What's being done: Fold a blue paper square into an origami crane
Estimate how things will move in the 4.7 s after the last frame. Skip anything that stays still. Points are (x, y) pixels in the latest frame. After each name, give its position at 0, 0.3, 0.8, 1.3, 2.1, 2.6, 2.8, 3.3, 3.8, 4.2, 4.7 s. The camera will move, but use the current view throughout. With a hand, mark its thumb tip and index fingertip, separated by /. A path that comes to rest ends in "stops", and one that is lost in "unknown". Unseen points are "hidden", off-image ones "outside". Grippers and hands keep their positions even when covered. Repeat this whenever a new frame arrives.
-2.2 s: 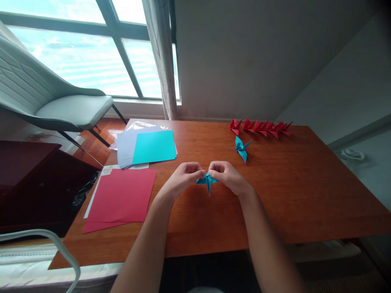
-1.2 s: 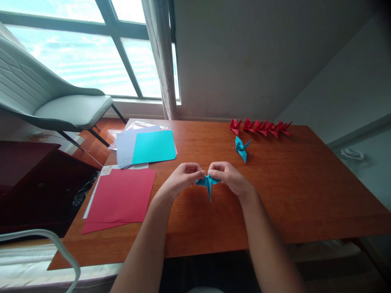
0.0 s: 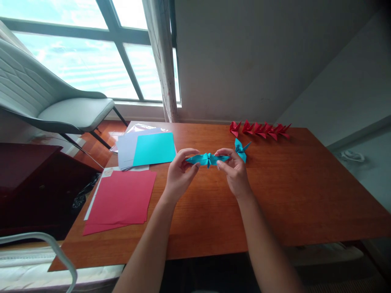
left hand: (203, 164)/(198, 154) (202, 162)/(200, 156) (201, 163)/(201, 159) (201, 162)/(203, 160) (205, 165)/(203, 159) (199, 159)/(196, 159) (199, 159)/(197, 160) (207, 168)/(204, 170) (202, 161)/(199, 170) (207, 165)/(202, 172) (196, 157)/(192, 163)
right hand: (216, 162)/(218, 154) (216, 161)/(217, 152) (216, 162)/(217, 153) (218, 162)/(216, 154) (223, 156)/(222, 155) (224, 153)/(222, 153) (222, 153)/(221, 155) (222, 151)/(221, 158) (224, 153)/(224, 158) (224, 152)/(224, 158) (222, 155)/(220, 158)

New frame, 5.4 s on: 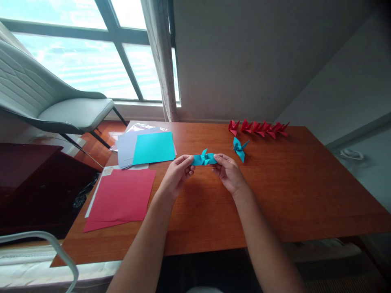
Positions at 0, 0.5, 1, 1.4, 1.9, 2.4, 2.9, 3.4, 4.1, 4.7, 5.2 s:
left hand: (195, 157)/(192, 161) (192, 154)/(189, 155) (190, 158)/(191, 152) (190, 159)/(191, 154) (191, 160)/(191, 155) (190, 158)/(186, 156) (189, 158)/(186, 156) (190, 155)/(186, 156) (205, 163)/(201, 157) (196, 157)/(196, 158) (202, 163)/(204, 162)
right hand: (215, 155)/(214, 157) (217, 150)/(215, 153) (214, 152)/(213, 157) (214, 152)/(214, 158) (214, 153)/(216, 158) (214, 152)/(215, 158) (216, 151)/(215, 157) (208, 159)/(209, 158) (210, 157)/(214, 158) (210, 157)/(210, 162) (207, 159)/(208, 161)

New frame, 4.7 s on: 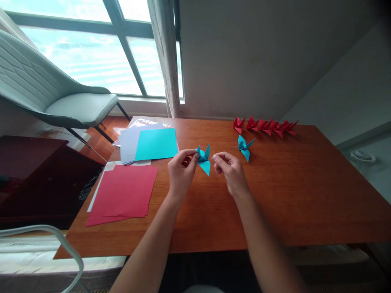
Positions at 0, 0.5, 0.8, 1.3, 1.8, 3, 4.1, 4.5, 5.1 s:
blue origami crane: (203, 159) (205, 158) (203, 154) (204, 156) (205, 157) (207, 163) (206, 165) stops
left hand: (199, 155)/(199, 155) (205, 161)/(207, 160) (207, 161)/(210, 158) (209, 161)/(211, 157) (210, 162)/(211, 160) (208, 161)/(209, 160) stops

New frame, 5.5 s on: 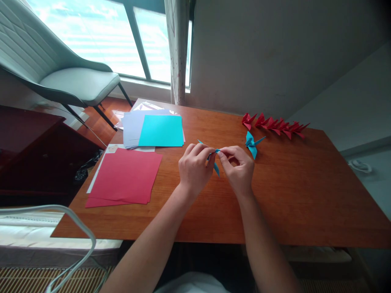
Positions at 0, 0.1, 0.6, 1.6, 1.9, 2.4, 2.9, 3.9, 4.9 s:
blue origami crane: (213, 158) (212, 158) (216, 162) (214, 158) (213, 158) (214, 158) (215, 159) (215, 159) (223, 166)
left hand: (216, 152)/(215, 153) (216, 153)/(215, 153) (219, 155)/(220, 156) (217, 153)/(217, 155) (217, 153)/(217, 154) (217, 154)/(217, 154) (217, 154)/(217, 153) (217, 154)/(218, 154) (225, 158)/(223, 159)

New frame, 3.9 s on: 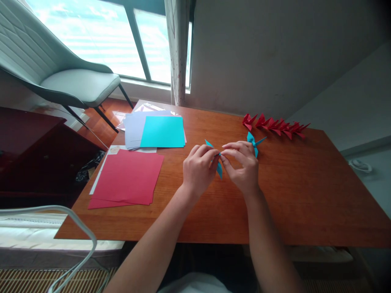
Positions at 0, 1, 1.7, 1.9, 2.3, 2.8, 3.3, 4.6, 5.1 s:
blue origami crane: (217, 160) (225, 167) (225, 164) (226, 162) (229, 165) (227, 163) (229, 163) (238, 176) (237, 174)
left hand: (219, 155)/(220, 155) (227, 158)/(225, 159) (225, 158)/(226, 157) (224, 158)/(227, 156) (222, 156)/(221, 155) (223, 154)/(218, 160) (225, 157)/(220, 159) (228, 170)/(222, 176) (229, 166)/(224, 172)
right hand: (223, 156)/(221, 157) (226, 155)/(226, 157) (225, 156)/(227, 150) (224, 157)/(226, 151) (226, 156)/(226, 157) (222, 157)/(222, 160) (224, 157)/(222, 159) (227, 171)/(227, 174) (225, 169)/(227, 171)

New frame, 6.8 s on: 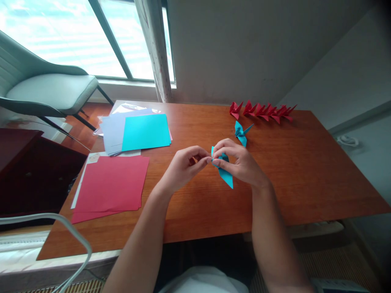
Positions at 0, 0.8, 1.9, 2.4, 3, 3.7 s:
left hand: (214, 159)/(209, 164) (214, 159)/(211, 165) (209, 158)/(210, 164) (210, 158)/(209, 164) (210, 158)/(210, 163) (209, 154)/(211, 155)
right hand: (213, 162)/(214, 164) (212, 160)/(211, 159) (212, 157)/(212, 159) (212, 156)/(213, 159) (213, 153)/(213, 155) (213, 152)/(213, 153)

